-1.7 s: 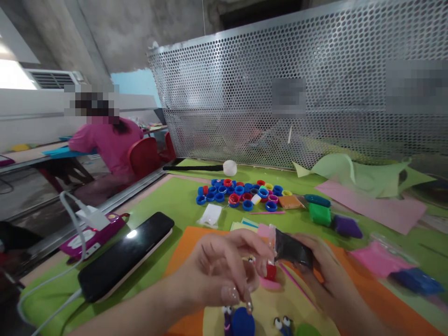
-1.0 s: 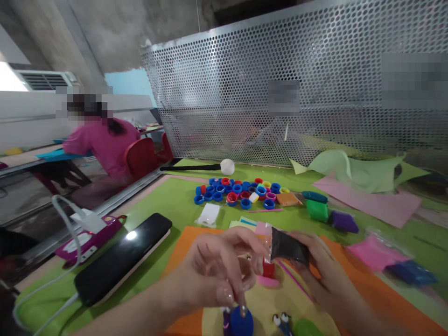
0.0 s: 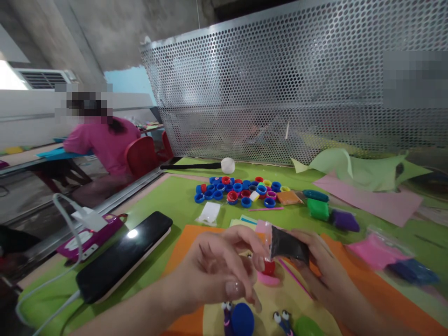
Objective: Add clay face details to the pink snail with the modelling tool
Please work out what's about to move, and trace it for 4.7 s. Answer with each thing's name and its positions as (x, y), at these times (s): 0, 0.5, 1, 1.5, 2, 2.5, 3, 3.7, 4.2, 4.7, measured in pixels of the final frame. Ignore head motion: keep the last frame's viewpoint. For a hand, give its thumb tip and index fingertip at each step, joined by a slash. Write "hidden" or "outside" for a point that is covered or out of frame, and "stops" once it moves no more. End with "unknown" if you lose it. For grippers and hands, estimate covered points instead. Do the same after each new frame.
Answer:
bag of black clay: (288, 245) (288, 245) (288, 246) (287, 248) (286, 247) (293, 235) (298, 229) stops
left hand: (246, 295)/(253, 293) (246, 301)/(249, 329) (246, 318)/(232, 316) (222, 288)/(201, 315) outside/(194, 319) (265, 274)/(262, 301) (269, 269)/(268, 272) (279, 285)/(290, 285) (277, 294)/(287, 290) (285, 322)/(288, 289)
right hand: (293, 254)/(287, 237) (293, 253)/(287, 237) (292, 255)/(286, 239) (292, 258)/(285, 238) (293, 257)/(286, 240) (298, 242)/(294, 225) (295, 256)/(286, 241) (280, 292)/(283, 262) (282, 281)/(284, 263) (280, 275)/(287, 255)

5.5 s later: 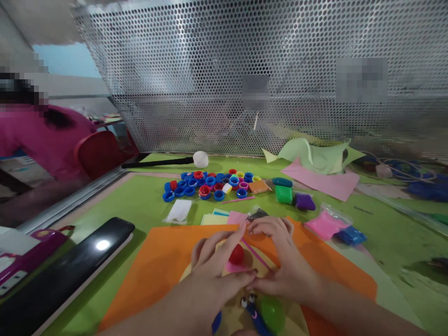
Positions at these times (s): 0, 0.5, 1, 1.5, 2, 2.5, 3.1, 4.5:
pink modelling tool: (256, 255) (256, 255) (256, 255) (256, 255) (256, 255) (256, 255) (256, 255) (246, 260)
left hand: (239, 272)/(247, 239) (251, 315)/(259, 269) (252, 312)/(264, 274) (248, 306)/(265, 273) (247, 299)/(264, 273) (243, 271)/(245, 277) (225, 278)/(243, 229) (221, 262)/(228, 236)
right hand: (243, 276)/(252, 235) (246, 268)/(256, 228) (247, 270)/(253, 230) (248, 270)/(253, 230) (248, 271)/(253, 229) (244, 266)/(251, 228) (256, 250)/(251, 243) (251, 263)/(245, 270)

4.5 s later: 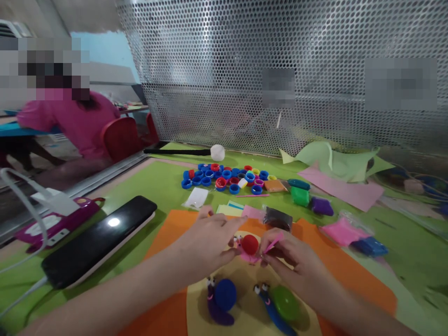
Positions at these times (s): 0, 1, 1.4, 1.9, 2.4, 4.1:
pink modelling tool: (271, 245) (271, 245) (278, 238) (271, 251) (271, 253) (292, 226)
left hand: (237, 249)/(245, 226) (240, 252)/(245, 229) (240, 253)/(249, 231) (238, 260)/(252, 242) (239, 260)/(252, 242) (242, 259)/(271, 227)
right hand: (267, 253)/(262, 258) (267, 254)/(263, 261) (269, 249)/(266, 251) (269, 257)/(265, 264) (268, 257)/(264, 264) (287, 227)/(285, 227)

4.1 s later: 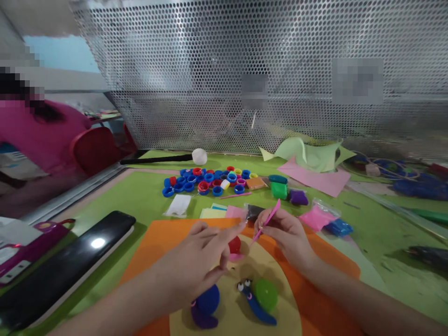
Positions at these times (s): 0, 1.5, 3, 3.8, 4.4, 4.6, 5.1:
left hand: (223, 261)/(247, 226) (230, 259)/(258, 259) (224, 227)/(220, 213) (223, 219)/(221, 214) (240, 257)/(239, 223) (242, 263)/(245, 231) (235, 261)/(243, 231)
right hand: (262, 223)/(261, 224) (259, 223)/(258, 227) (258, 223)/(257, 227) (256, 222)/(253, 218) (237, 261)/(241, 242) (238, 258)/(244, 250) (243, 253)/(247, 255)

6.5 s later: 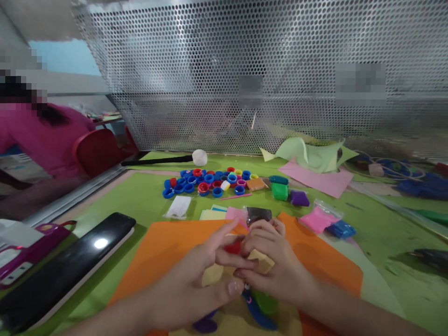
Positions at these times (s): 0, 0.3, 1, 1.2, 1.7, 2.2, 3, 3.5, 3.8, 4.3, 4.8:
left hand: (243, 285)/(253, 268) (240, 279)/(255, 267) (238, 283)/(249, 265) (245, 292)/(244, 231) (244, 286)/(243, 229) (238, 265)/(235, 221) (249, 275)/(245, 233) (248, 287)/(249, 243) (249, 286)/(249, 237) (247, 281)/(243, 233) (243, 277)/(242, 249)
right hand: (237, 265)/(248, 263) (239, 264)/(249, 261) (238, 267)/(250, 268) (236, 268)/(252, 271) (239, 270)/(250, 274) (241, 261)/(255, 266) (238, 269)/(255, 273) (239, 266)/(254, 268) (239, 275)/(256, 279) (242, 271)/(249, 271) (242, 262)/(253, 269)

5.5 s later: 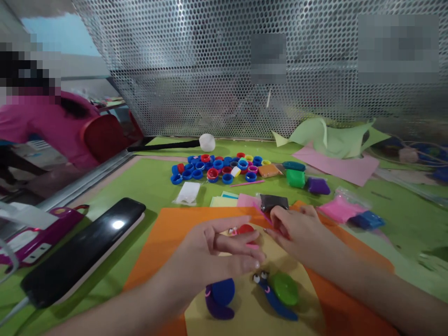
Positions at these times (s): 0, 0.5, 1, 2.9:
pink modelling tool: hidden (279, 213) (304, 236) hidden
left hand: (264, 262)/(253, 223) (257, 260)/(247, 211) (258, 258)/(250, 218) (262, 282)/(256, 225)
right hand: (269, 228)/(274, 229) (279, 213)/(262, 194) (295, 300)/(285, 210) unknown

